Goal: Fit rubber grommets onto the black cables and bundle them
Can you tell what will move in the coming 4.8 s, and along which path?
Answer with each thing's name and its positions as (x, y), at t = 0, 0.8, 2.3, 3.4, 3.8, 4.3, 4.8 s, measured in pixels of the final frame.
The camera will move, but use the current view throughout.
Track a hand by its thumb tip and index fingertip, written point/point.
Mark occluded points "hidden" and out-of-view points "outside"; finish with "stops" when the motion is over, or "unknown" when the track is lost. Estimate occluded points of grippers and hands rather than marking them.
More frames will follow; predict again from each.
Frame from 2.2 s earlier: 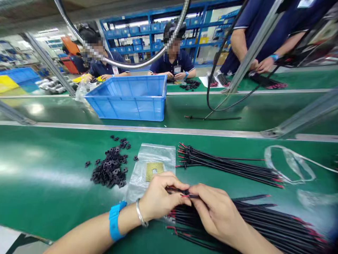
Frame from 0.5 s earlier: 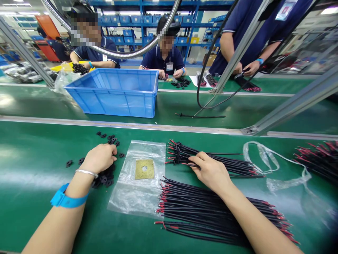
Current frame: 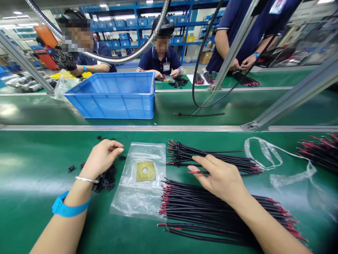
black cable with red wire ends: (227, 174) (219, 187) (216, 194) (213, 193) (213, 162) (212, 166) (211, 167)
black rubber grommet: (116, 147) hidden (174, 188) (175, 184) (179, 161) (178, 165) (178, 165)
left hand: (123, 149)/(122, 148) (150, 179)/(162, 174) (180, 199)/(179, 186) (171, 188)/(171, 176) (164, 172)/(163, 163) (159, 170)/(162, 168) (158, 168)/(161, 167)
right hand: (194, 166)/(194, 158) (187, 179)/(183, 178) (183, 194)/(179, 194) (186, 187)/(176, 185) (199, 159)/(194, 156) (184, 166)/(182, 168) (184, 167)/(181, 167)

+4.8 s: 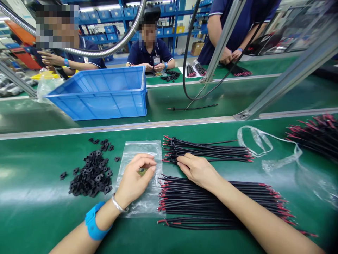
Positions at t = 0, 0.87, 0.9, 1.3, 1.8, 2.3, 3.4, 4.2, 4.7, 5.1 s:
black cable with red wire ends: hidden hidden hidden hidden (213, 176) (212, 178) (212, 178) (207, 183) (202, 188) (213, 163)
black rubber grommet: hidden hidden hidden hidden (103, 154) (148, 165) (161, 173) (166, 182) (171, 187) (181, 161)
left hand: (153, 166)/(157, 165) (149, 163)/(151, 163) (148, 163)/(150, 162) (108, 159)/(107, 152) (106, 156)/(106, 152) (148, 164)/(148, 163) (162, 171)/(154, 171) (175, 192)/(168, 178) (180, 194)/(176, 184) (148, 165)/(148, 154)
right hand: (180, 162)/(177, 163) (187, 164)/(182, 160) (187, 165)/(182, 161) (185, 175)/(183, 178) (182, 174)/(181, 173) (184, 174)/(182, 176) (181, 175)/(178, 173) (182, 184)/(175, 184) (179, 187)/(174, 192) (187, 162)/(181, 160)

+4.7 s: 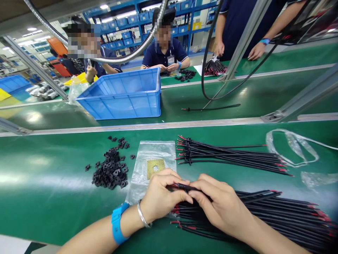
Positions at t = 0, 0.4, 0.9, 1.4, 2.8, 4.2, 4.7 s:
black cable with red wire ends: (222, 194) (235, 168) (235, 170) (240, 177) hidden hidden hidden
black rubber grommet: (186, 188) (196, 163) (194, 166) (189, 166) hidden hidden hidden
black cable with red wire ends: hidden hidden hidden hidden (229, 183) (308, 167) (234, 172)
black rubber grommet: hidden hidden hidden (130, 153) (164, 170) (163, 161) (168, 166)
left hand: (196, 197)/(192, 186) (162, 165)/(162, 153) (126, 152)/(129, 153) (130, 155)/(134, 154) (162, 173)/(164, 175) (164, 160)/(159, 162) (170, 169)/(164, 166)
right hand: (195, 189)/(189, 195) (203, 165)/(197, 163) (202, 162)/(198, 165) (205, 172)/(202, 166) (195, 181)/(190, 179) outside (207, 174)/(206, 176)

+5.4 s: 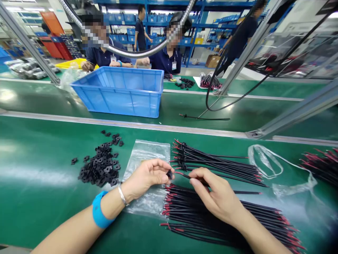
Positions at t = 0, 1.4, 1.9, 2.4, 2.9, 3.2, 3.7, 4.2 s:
black cable with red wire ends: (217, 188) (214, 196) (217, 200) (224, 201) (223, 199) (222, 197) (221, 169) (221, 173)
black rubber grommet: (170, 174) (180, 191) (182, 191) (184, 189) (183, 185) (183, 187) (185, 163) (185, 167)
left hand: (172, 179)/(170, 169) (185, 200)/(183, 192) (187, 198)/(187, 193) (186, 198)/(186, 184) (180, 189)/(177, 174) (179, 190)/(177, 175) (148, 157)/(147, 149) (110, 150)/(110, 153)
right hand: (194, 180)/(191, 179) (191, 197)/(184, 196) (190, 194)/(186, 201) (192, 191)/(188, 196) (191, 189)/(186, 190) (190, 190)/(186, 192) (206, 166)/(203, 165) (189, 188)/(188, 191)

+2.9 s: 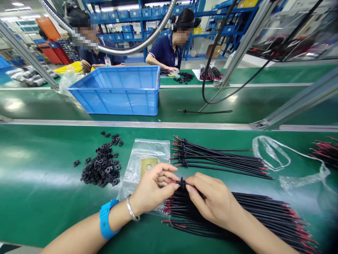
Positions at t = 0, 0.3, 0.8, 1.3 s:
black cable with red wire ends: (222, 195) (221, 193) (221, 164) (222, 169)
black rubber grommet: (182, 183) (182, 184) (186, 160) (185, 164)
left hand: (179, 187)/(176, 171) (178, 188)/(176, 172) (147, 155)/(146, 148) (110, 151)/(110, 153)
right hand: (190, 186)/(185, 187) (189, 187)/(185, 189) (206, 162)/(203, 161) (190, 185)/(189, 188)

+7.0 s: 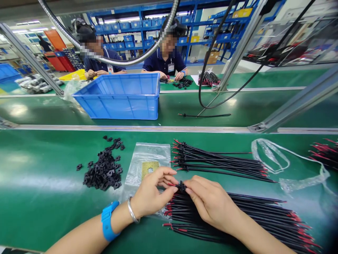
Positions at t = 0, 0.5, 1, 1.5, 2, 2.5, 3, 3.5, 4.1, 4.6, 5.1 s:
black cable with red wire ends: (227, 194) (224, 190) (223, 166) (222, 171) hidden hidden hidden hidden hidden hidden hidden
black rubber grommet: (181, 186) (179, 180) (188, 158) (187, 165) hidden hidden hidden hidden hidden hidden hidden
black cable with red wire ends: hidden hidden hidden hidden hidden hidden hidden (224, 186) (223, 186) (218, 190) (219, 191)
black rubber grommet: hidden hidden hidden hidden hidden hidden hidden (122, 147) (159, 174) (168, 176) (174, 182)
left hand: (176, 189)/(176, 174) (172, 181)/(170, 172) (163, 170)/(164, 169) (159, 166)/(161, 166) (126, 156)/(126, 149) (112, 156)/(111, 157) (125, 157)/(128, 152) (122, 150)/(124, 146) (158, 176)/(156, 178) (168, 173)/(162, 176) (180, 195)/(173, 178)
right hand: (190, 189)/(184, 190) (198, 184)/(192, 180) (203, 161)/(199, 160) (202, 190)/(199, 190) (196, 188)/(196, 189) (197, 181)/(199, 183) (193, 183)/(192, 184) (192, 182)/(191, 181) (195, 180)/(194, 180) (194, 187)/(190, 187) (194, 191)/(190, 191)

